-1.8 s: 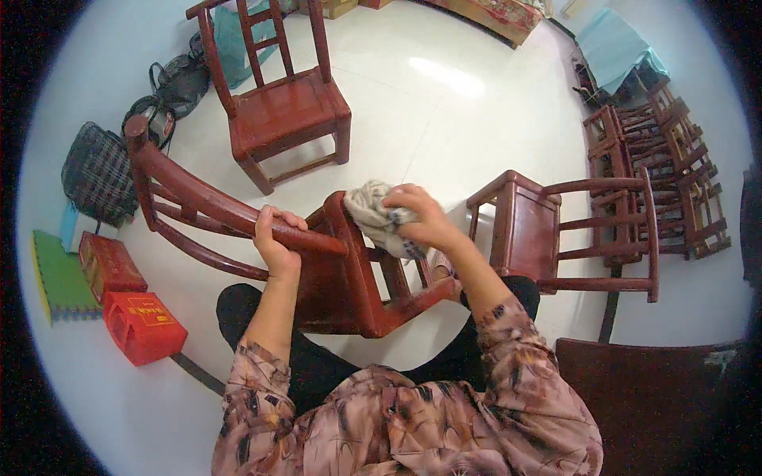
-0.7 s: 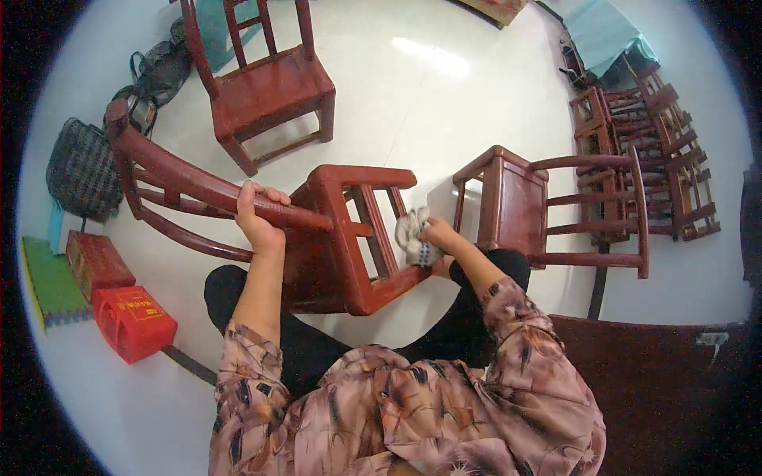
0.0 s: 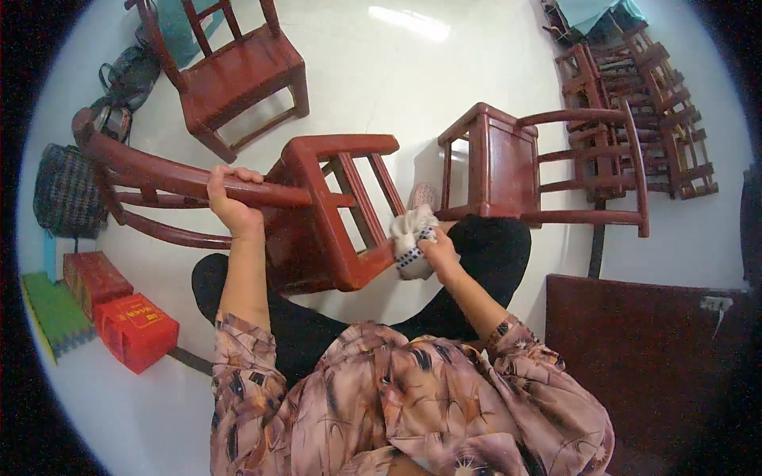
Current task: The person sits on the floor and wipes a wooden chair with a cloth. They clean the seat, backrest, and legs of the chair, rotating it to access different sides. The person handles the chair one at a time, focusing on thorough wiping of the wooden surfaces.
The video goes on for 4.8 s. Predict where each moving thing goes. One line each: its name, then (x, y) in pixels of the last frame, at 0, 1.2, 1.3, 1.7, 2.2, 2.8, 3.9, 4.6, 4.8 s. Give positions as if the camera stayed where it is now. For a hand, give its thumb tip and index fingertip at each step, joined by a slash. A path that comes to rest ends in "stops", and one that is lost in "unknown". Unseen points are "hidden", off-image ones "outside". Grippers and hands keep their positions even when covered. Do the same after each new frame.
red-brown wooden chair: (286, 208) (274, 207) (274, 208) (286, 209) (270, 209) (285, 210) (291, 192) (282, 202) (281, 202)
beige cloth with blue checks: (412, 242) (322, 226) (327, 232) (423, 221) (310, 201) (344, 159) (422, 192) (401, 238) (417, 234)
left hand: (217, 166)/(232, 170) (213, 171)/(228, 173) (210, 174)/(226, 175) (211, 170)/(228, 172) (215, 170)/(230, 174) (244, 161)/(244, 154) (164, 254)/(150, 240) (158, 289)/(154, 283) unknown
right hand: (419, 244)/(424, 229) (341, 278)/(345, 239) (348, 276)/(351, 243) (429, 231)/(434, 217) (342, 225)/(341, 194) (311, 162)/(299, 145) (410, 221)/(413, 188) (413, 228)/(418, 216) (428, 216)/(434, 204)

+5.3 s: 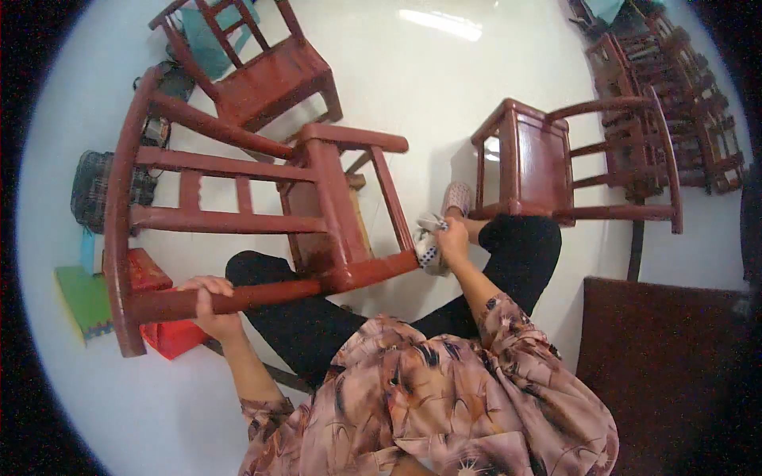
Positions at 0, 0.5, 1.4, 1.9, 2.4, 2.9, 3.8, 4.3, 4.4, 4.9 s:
red-brown wooden chair: (300, 208) (298, 205) (300, 197) (309, 191) (311, 188) (318, 186) (270, 231) (297, 215) (304, 214) (302, 269)
beige cloth with blue checks: (431, 243) (354, 226) (358, 229) (348, 105) (394, 167) (395, 131) (266, 141) (331, 185) (354, 200) (153, 108)
left hand: (201, 289)/(197, 285) (230, 299)/(215, 292) (239, 301)/(221, 287) (252, 321)/(232, 292) (221, 312)/(209, 295) (218, 294)/(206, 281) (263, 298)/(239, 294) (280, 319)/(256, 310) (279, 323)/(257, 315) (302, 339)/(276, 321)
right hand: (440, 230)/(445, 221) (361, 245)/(361, 227) (367, 256)/(359, 233) (349, 127)/(348, 105) (412, 148)/(414, 148) (402, 146)/(401, 131) (299, 220)/(285, 168) (341, 200)/(337, 176) (358, 204)/(357, 185) (207, 205)/(162, 138)

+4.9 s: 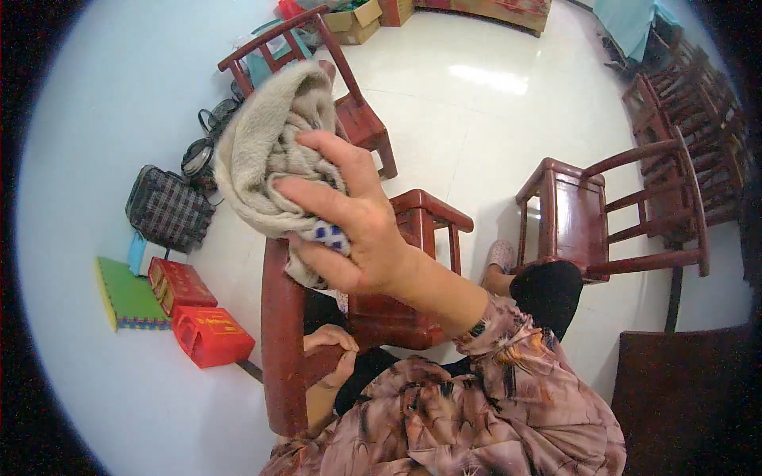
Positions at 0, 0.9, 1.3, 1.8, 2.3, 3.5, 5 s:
red-brown wooden chair: (363, 300) (331, 274) (352, 254) (371, 269) (368, 226) (376, 256) (361, 262)
beige cloth with blue checks: (281, 161) (361, 251) (378, 277) (430, 286) (243, 323) (393, 201) (414, 261)
left hand: (352, 357)/(333, 338) (364, 349)/(345, 335) (364, 353)/(342, 341) (369, 348)/(346, 338) (372, 345)/(354, 334) (371, 360)/(353, 341) (333, 342)/(314, 337)
right hand: (311, 233)/(290, 183) (381, 278)/(370, 229) (378, 325)/(374, 300) (434, 287)/(425, 261) (295, 348)/(261, 328) (394, 198)/(394, 189) (422, 262)/(415, 244)

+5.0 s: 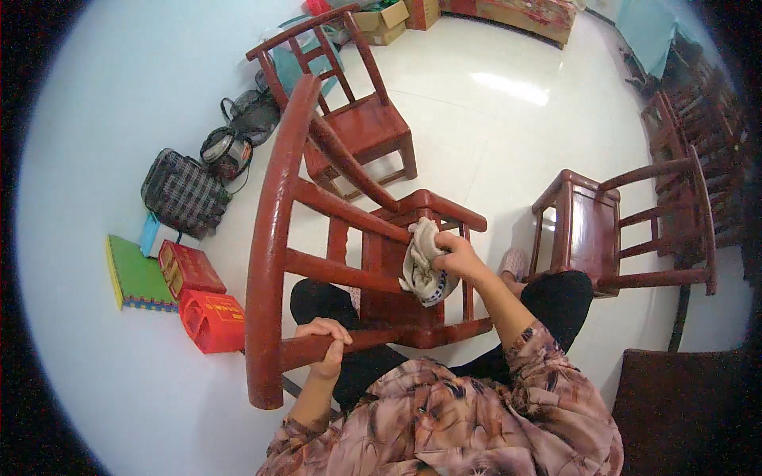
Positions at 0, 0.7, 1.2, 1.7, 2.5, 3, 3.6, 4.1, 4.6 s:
red-brown wooden chair: (375, 259) (410, 230) (388, 250) (389, 263) (381, 259) (398, 259) (415, 250) (400, 254) (422, 246)
beige cloth with blue checks: (425, 262) (346, 212) (405, 297) (437, 225) (411, 169) (418, 202) (448, 158) (447, 234) (457, 315)
left hand: (342, 338)/(323, 332) (374, 352)/(354, 340) (361, 345)/(343, 340) (368, 347)/(346, 337) (376, 353)/(353, 343) (402, 354)/(383, 338) (398, 349)/(379, 336) (389, 350)/(365, 338) (386, 298)/(381, 281)
right hand: (433, 263)/(426, 245) (351, 266)/(338, 240) (400, 344)/(390, 328) (443, 252)/(435, 229) (417, 158)/(415, 134) (423, 209)/(416, 203) (456, 164)/(454, 147) (462, 264)/(458, 250) (466, 320)/(450, 312)

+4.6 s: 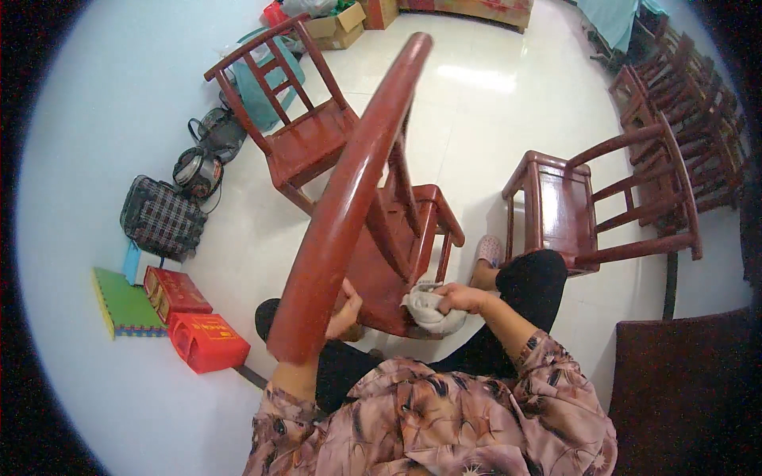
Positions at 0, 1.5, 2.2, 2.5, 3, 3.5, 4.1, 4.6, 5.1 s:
red-brown wooden chair: (379, 244) (321, 271) (318, 270) (323, 260) (345, 252) (302, 266) (286, 267) (292, 263) (291, 256)
beige cloth with blue checks: (431, 309) (432, 269) (380, 285) (351, 274) (396, 240) (350, 254) (358, 214) (379, 241) (415, 240)
left hand: (350, 299)/(340, 282) (236, 292)/(235, 285) (373, 310)/(351, 267) (372, 315)/(328, 275) (334, 287)/(324, 260) (199, 264)/(197, 247) (163, 265)/(167, 265) (161, 246)/(164, 248) (157, 247)/(162, 251)
right hand: (440, 314)/(424, 307) (444, 263)/(444, 253) (416, 308)/(402, 271) (388, 284)/(376, 265) (410, 253)/(407, 232) (369, 254)/(358, 243) (364, 213)/(361, 203) (390, 265)/(389, 244) (418, 238)/(424, 227)

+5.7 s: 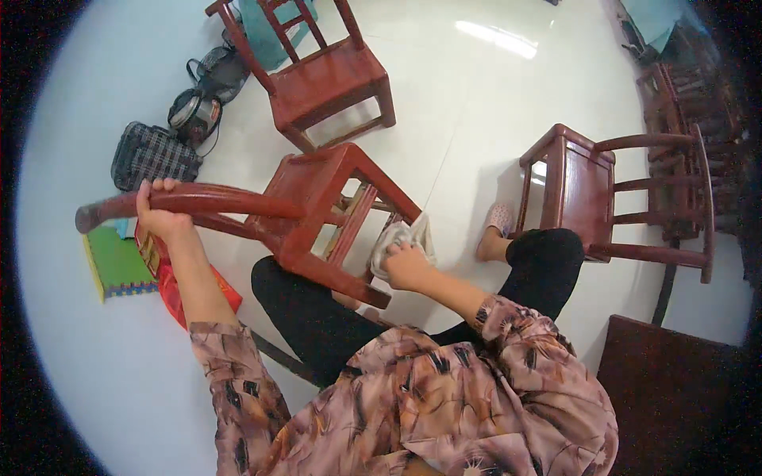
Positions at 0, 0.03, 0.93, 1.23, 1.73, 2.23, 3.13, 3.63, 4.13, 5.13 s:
beige cloth with blue checks: (400, 244) (404, 246) (381, 283) (398, 239) (394, 220) (393, 250) (376, 259) (340, 261) (375, 300) (374, 270)
left hand: (145, 183)/(151, 188) (147, 178)/(153, 183) (159, 153)/(163, 158) (168, 157)/(167, 160) (167, 173)/(166, 174) (182, 171)/(180, 169) (201, 149)/(197, 147) (191, 134)/(189, 142) (179, 131)/(181, 136) (160, 148)/(165, 152)
right hand: (397, 272)/(390, 261) (400, 276)/(394, 266) (380, 298)/(368, 273) (402, 261)/(397, 231) (397, 223)/(388, 193) (392, 243)/(381, 215) (375, 283)/(367, 254) (360, 280)/(338, 240) (380, 321)/(365, 313) (387, 304)/(373, 296)

